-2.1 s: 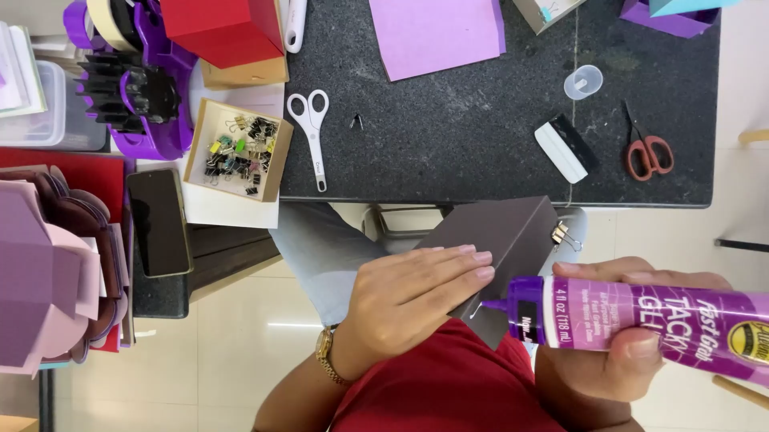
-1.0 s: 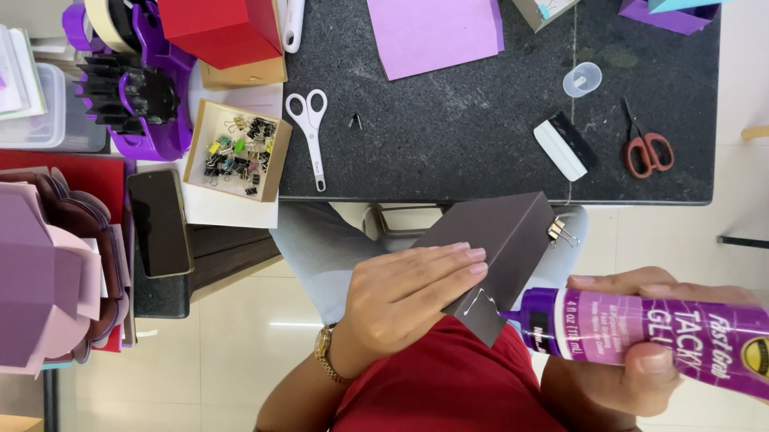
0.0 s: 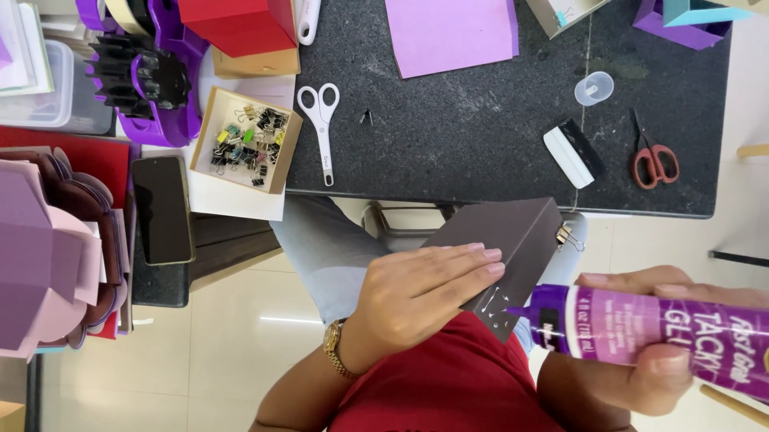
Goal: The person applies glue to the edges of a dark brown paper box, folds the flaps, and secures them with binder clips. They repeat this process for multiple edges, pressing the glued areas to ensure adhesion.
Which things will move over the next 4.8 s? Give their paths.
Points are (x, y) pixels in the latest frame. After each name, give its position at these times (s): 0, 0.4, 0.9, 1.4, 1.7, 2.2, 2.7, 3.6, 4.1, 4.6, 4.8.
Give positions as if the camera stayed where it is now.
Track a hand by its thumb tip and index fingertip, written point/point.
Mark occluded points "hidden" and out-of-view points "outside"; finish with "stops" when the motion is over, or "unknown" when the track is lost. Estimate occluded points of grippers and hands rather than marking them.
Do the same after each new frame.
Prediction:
dark brown paper box: (509, 248) (507, 247) (463, 251) (467, 253) (479, 257) (492, 254) (487, 259) (475, 257) (473, 255) (479, 259) (481, 263)
purple tacky glue bottle: (661, 332) (684, 307) (691, 65) (640, 63) stops
gold binder clip: (566, 235) (564, 234) (511, 230) (524, 233) (542, 242) hidden hidden hidden hidden (544, 244) (540, 232)
left hand: (477, 277)/(497, 271) (473, 273)/(496, 268) (411, 265)/(439, 253) (420, 263)/(442, 247) (408, 263)/(442, 243) (421, 263)/(459, 250) (441, 290)/(465, 241) (471, 305)/(459, 236) (474, 297)/(456, 236) (496, 309)/(470, 245) (464, 288)/(481, 230)
right hand: (670, 337)/(687, 302) (742, 308)/(703, 295) (665, 52)/(703, 53) (595, 62)/(673, 41) (683, 85)/outside (509, 278)/(504, 270) (515, 272)/(503, 266) (491, 283)/(482, 275) (482, 275)/(476, 274) (493, 278)/(491, 277) (524, 269)/(506, 280)

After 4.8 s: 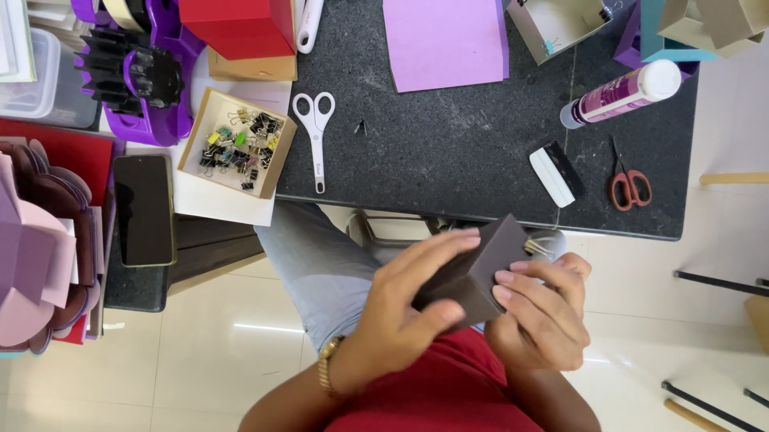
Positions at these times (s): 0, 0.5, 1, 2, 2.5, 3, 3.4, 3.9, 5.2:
dark brown paper box: (476, 274) (470, 338) (466, 332) (461, 315) (459, 311) (455, 308) (430, 308) (308, 307) (244, 330)
gold binder clip: (533, 246) (513, 248) (493, 250) (479, 239) (478, 236) (471, 235) (448, 238) (331, 231) hidden
left hand: (460, 297)/(477, 242) (475, 314)/(487, 299) (471, 305)/(483, 299) (462, 324)/(460, 317) (457, 331)/(454, 327) (467, 356)/(453, 324) (436, 329)/(436, 322) (301, 301)/(312, 295) (188, 284)/(197, 283)
right hand: (515, 281)/(498, 291) (487, 301)/(496, 299) (502, 288)/(498, 301) (502, 298)/(497, 306) (492, 313)/(488, 328) (496, 317)/(487, 329) (471, 313)/(466, 326) (388, 266)/(395, 234) (264, 266)/(249, 264)

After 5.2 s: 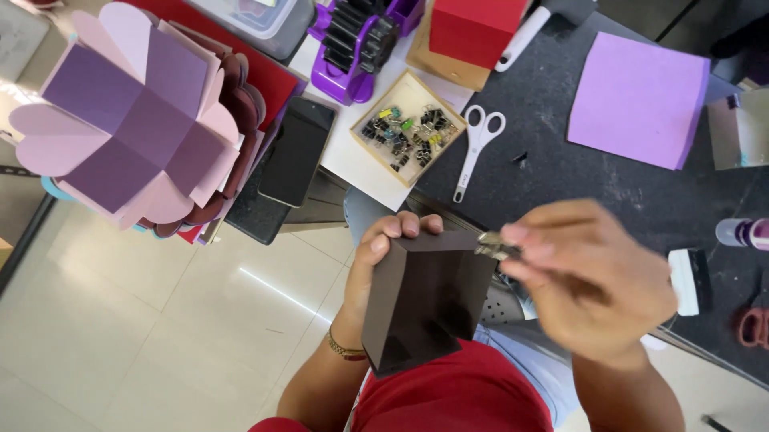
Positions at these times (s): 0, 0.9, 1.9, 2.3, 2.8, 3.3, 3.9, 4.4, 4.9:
dark brown paper box: (423, 300) (481, 355) (542, 354) (555, 371) (563, 369) (565, 370) (558, 363) (541, 345) (501, 317)
gold binder clip: (495, 247) (525, 325) (568, 333) (614, 384) hidden hidden hidden (582, 323) (460, 283)
gold binder clip: hidden hidden (582, 274) (603, 297) (612, 299) (616, 297) (606, 292) (601, 280) (535, 229)
left hand: (387, 238)/(395, 240) (472, 292)/(480, 294) (542, 354)/(531, 333) (574, 375)/(560, 319) (586, 372)/(560, 312) (581, 367)/(573, 352) (573, 358)/(562, 344) (542, 316)/(535, 299) (456, 304)/(496, 247)
right hand: (508, 257)/(529, 253) (515, 341)/(551, 329) (560, 349)/(601, 321) (569, 358)/(570, 339) (583, 341)/(574, 342) (591, 351)/(578, 346) (615, 336)/(579, 343) (542, 349)/(619, 299) (543, 332)/(528, 279)

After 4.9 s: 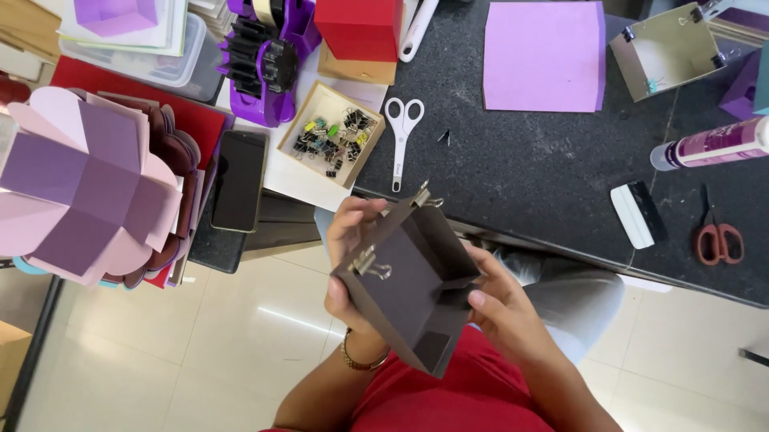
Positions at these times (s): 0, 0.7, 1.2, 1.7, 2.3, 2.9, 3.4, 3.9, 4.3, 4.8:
dark brown paper box: (411, 286) (496, 285) (511, 313) (519, 343) (533, 340) (527, 337) (534, 301) (574, 298) (569, 296) (568, 290)
purple tacky glue bottle: (721, 144) (721, 144) (721, 144) (723, 132) (729, 138) (750, 133) outside (725, 387) (689, 385) (675, 383)
gold binder clip: (367, 263) (413, 313) (443, 345) (471, 361) (489, 363) (492, 372) (531, 330) (571, 309) hidden hidden
left hand: (333, 279)/(364, 219) (475, 275)/(503, 231) (494, 276)/(523, 251) (484, 300)/(530, 288) (529, 317)/(535, 292) (516, 345)/(542, 318) (468, 295)/(537, 275) (559, 325)/(562, 282) (566, 335)/(578, 295) (557, 322)/(576, 289)
right hand: (470, 292)/(457, 247) (529, 264)/(520, 238) (551, 272)/(538, 246) (691, 130)/(761, 113) (734, 124)/outside (736, 117)/outside outside (721, 419)/(713, 335) (631, 367)/(677, 316) (635, 370)/(726, 351)

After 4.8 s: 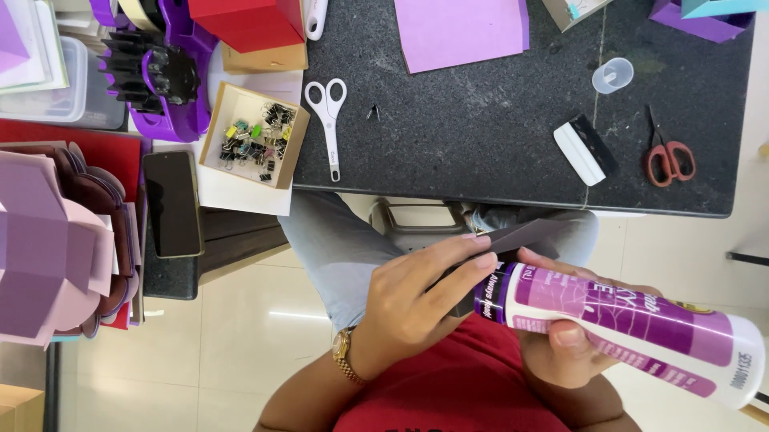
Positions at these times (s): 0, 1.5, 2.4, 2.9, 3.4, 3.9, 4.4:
dark brown paper box: (481, 262) (485, 260) (482, 259) (480, 261) (480, 261) (481, 256) (448, 251)
purple tacky glue bottle: (622, 324) (637, 333) (626, 311) (630, 313) (634, 316) (649, 309) (726, 53)
left hand: (474, 298)/(490, 259) (475, 308)/(486, 257) (473, 284)/(486, 257) (473, 288)/(486, 256) (471, 292)/(482, 256) (471, 278)/(477, 250) (441, 270)/(419, 231)
right hand: (573, 324)/(666, 283) (571, 335)/(646, 297) (565, 307)/(677, 279) (565, 308)/(682, 281) (569, 309)/(670, 274) (604, 309)/(675, 278) (688, 45)/(737, 40)

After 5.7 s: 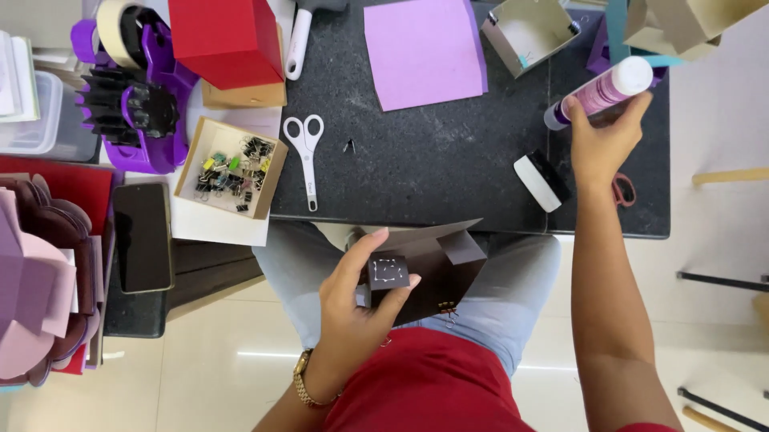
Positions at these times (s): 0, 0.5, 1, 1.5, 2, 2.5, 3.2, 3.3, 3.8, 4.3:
dark brown paper box: (427, 274) (420, 266) (420, 281) (420, 281) (422, 333) (431, 327) stops
gold binder clip: (447, 310) (444, 302) (444, 329) (430, 362) (416, 397) stops
left hand: (414, 277)/(387, 234) (411, 270)/(385, 224) (430, 279)/(388, 211) (449, 281)/(405, 210) (417, 311)/(460, 254) (440, 331)/(466, 266) (434, 341)/(474, 286) (435, 339)/(474, 288) (434, 330)/(467, 301) (427, 320)/(463, 297)
right hand: (572, 100)/(622, 94) (597, 154)/(677, 141) (427, 275)/(427, 242) (436, 255)/(426, 247) (434, 285)/(439, 280) (453, 319)/(455, 311) (474, 325)/(459, 330) (476, 324)/(461, 331) (464, 326)/(460, 329) (466, 318)/(460, 328)

